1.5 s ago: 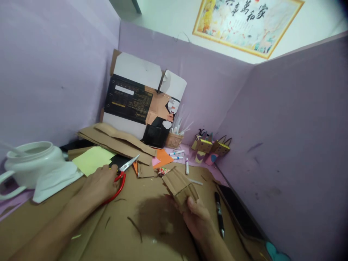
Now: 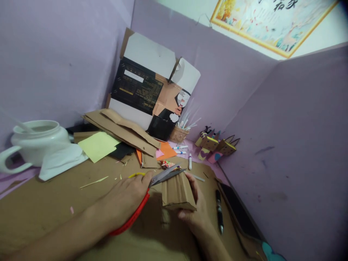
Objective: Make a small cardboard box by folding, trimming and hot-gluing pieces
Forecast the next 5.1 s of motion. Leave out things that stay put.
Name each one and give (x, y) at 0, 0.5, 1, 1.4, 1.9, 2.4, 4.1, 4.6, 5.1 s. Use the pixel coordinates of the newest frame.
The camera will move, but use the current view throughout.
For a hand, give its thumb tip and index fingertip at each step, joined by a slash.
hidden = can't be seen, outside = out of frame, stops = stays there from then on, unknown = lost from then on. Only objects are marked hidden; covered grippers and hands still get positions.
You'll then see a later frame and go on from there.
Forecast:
small brown cardboard box: (178, 192) (178, 192) (179, 188) (176, 190) (175, 192) (176, 188) hidden (160, 197) (164, 195)
scissors with red and yellow handles: (147, 188) (146, 189) (146, 188) (146, 183) (145, 185) (144, 186) (105, 167) stops
left hand: (140, 190)/(155, 180) (135, 191)/(149, 184) (140, 188)/(150, 186) (142, 185)/(153, 178) (137, 183)/(149, 177) (142, 187)/(149, 184) unknown
right hand: (181, 216)/(184, 174) (182, 216)/(183, 175) (185, 210)/(184, 173) (177, 215)/(184, 174) (174, 212)/(181, 175) (178, 209)/(183, 173) (199, 183)/(194, 202) (173, 203)/(173, 178) (179, 190)/(173, 174)

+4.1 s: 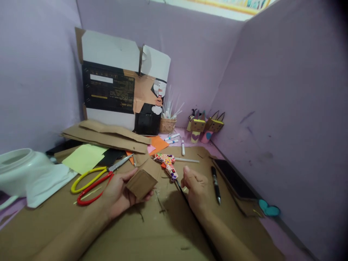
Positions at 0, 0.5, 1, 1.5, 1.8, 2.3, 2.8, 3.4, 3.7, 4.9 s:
small brown cardboard box: hidden (150, 191) (154, 188) (156, 190) (156, 191) (143, 179) (129, 177) (127, 184) (121, 184) (124, 179)
floral-patterned hot glue gun: (166, 162) (166, 162) (166, 162) (166, 162) (166, 162) (166, 162) (166, 162) (167, 161) (179, 158) (167, 186)
right hand: (183, 167)/(183, 186) (160, 193)/(160, 170) (165, 179)/(161, 165) (156, 185)/(157, 166) (157, 184)/(155, 168) (172, 168)/(173, 156) (202, 169)/(208, 167) (163, 170)/(169, 173) (169, 178)/(170, 168) (163, 199)/(162, 193)

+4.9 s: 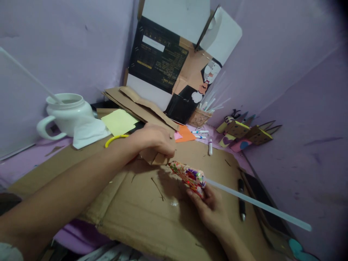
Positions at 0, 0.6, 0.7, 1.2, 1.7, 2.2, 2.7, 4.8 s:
small brown cardboard box: (156, 154) (156, 155) (156, 155) (168, 154) (175, 151) (182, 154) (187, 160) (185, 158)
floral-patterned hot glue gun: (190, 177) (189, 178) (189, 178) (213, 162) (196, 153) (192, 154) (199, 149) (199, 149)
left hand: (174, 154)/(166, 144) (169, 157)/(166, 151) (169, 156)/(166, 151) (175, 151)/(175, 148) (183, 148)/(173, 138) (188, 148)/(180, 140) (193, 158)/(183, 143) (191, 158)/(187, 152)
right hand: (187, 188)/(184, 182) (186, 189)/(183, 182) (186, 189)/(183, 182) (204, 170)/(203, 174) (194, 158)/(194, 165) (195, 149)/(194, 151) (197, 159)/(201, 151) unknown

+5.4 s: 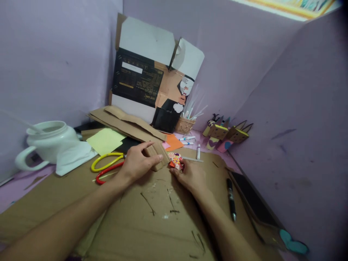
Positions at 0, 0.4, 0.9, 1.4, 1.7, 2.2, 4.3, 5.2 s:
small brown cardboard box: (157, 155) (152, 153) (153, 154) (155, 156) (156, 156) (156, 156) (154, 156) (156, 163)
floral-patterned hot glue gun: (176, 160) (203, 154) (184, 179) (179, 183) (179, 184) (179, 184) (186, 179) (193, 162)
left hand: (162, 156)/(154, 144) (156, 151)/(150, 143) (157, 154)/(151, 142) (160, 156)/(153, 144) (160, 157)/(153, 144) (159, 157)/(153, 144) (159, 156)/(152, 143) (160, 158)/(159, 158)
right hand: (173, 168)/(178, 166) (191, 167)/(194, 168) (179, 191)/(175, 183) (173, 195)/(171, 190) (173, 195)/(171, 190) (173, 194)/(171, 189) (179, 188)/(180, 185) (186, 168)/(187, 172)

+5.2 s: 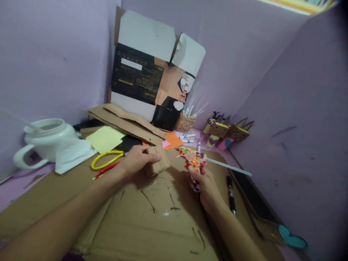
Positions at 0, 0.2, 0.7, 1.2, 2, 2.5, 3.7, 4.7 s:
small brown cardboard box: (157, 161) (156, 163) (163, 169) (175, 162) (174, 164) (174, 164) (170, 165) (166, 167)
floral-patterned hot glue gun: (194, 160) (181, 152) stops
left hand: (161, 156)/(160, 156) (161, 156)/(157, 160) (167, 156)/(168, 159) (175, 172)/(172, 149) (175, 175)/(171, 154) (175, 172)/(170, 152) (168, 176)/(170, 153) (161, 179)/(168, 154)
right hand: (187, 166)/(188, 170) (177, 155)/(179, 159) (171, 184)/(177, 147) (174, 173)/(178, 151) (173, 175)/(174, 153) (172, 174)/(175, 152) (172, 177)/(172, 154) (173, 176)/(170, 171)

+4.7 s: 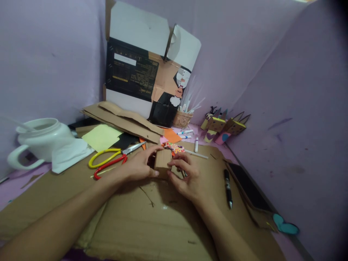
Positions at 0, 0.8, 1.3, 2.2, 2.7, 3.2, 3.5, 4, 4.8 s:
small brown cardboard box: (163, 162) (164, 161) (164, 161) (165, 161) (163, 161) (167, 174) (175, 163) (171, 164) (172, 169)
left hand: (158, 174)/(165, 150) (161, 173)/(166, 150) (159, 174)/(165, 152) (164, 157)/(166, 149) (161, 170)/(162, 145) (161, 169)/(170, 154) (174, 177)/(170, 144) (173, 182)/(168, 143) (170, 185)/(169, 153)
right hand: (170, 171)/(167, 166) (163, 170)/(169, 152) (163, 169)/(169, 153) (166, 173)/(168, 152) (187, 154)/(183, 149) (173, 173)/(166, 158) (180, 167)/(175, 150) (171, 181)/(173, 151) (170, 185)/(178, 151)

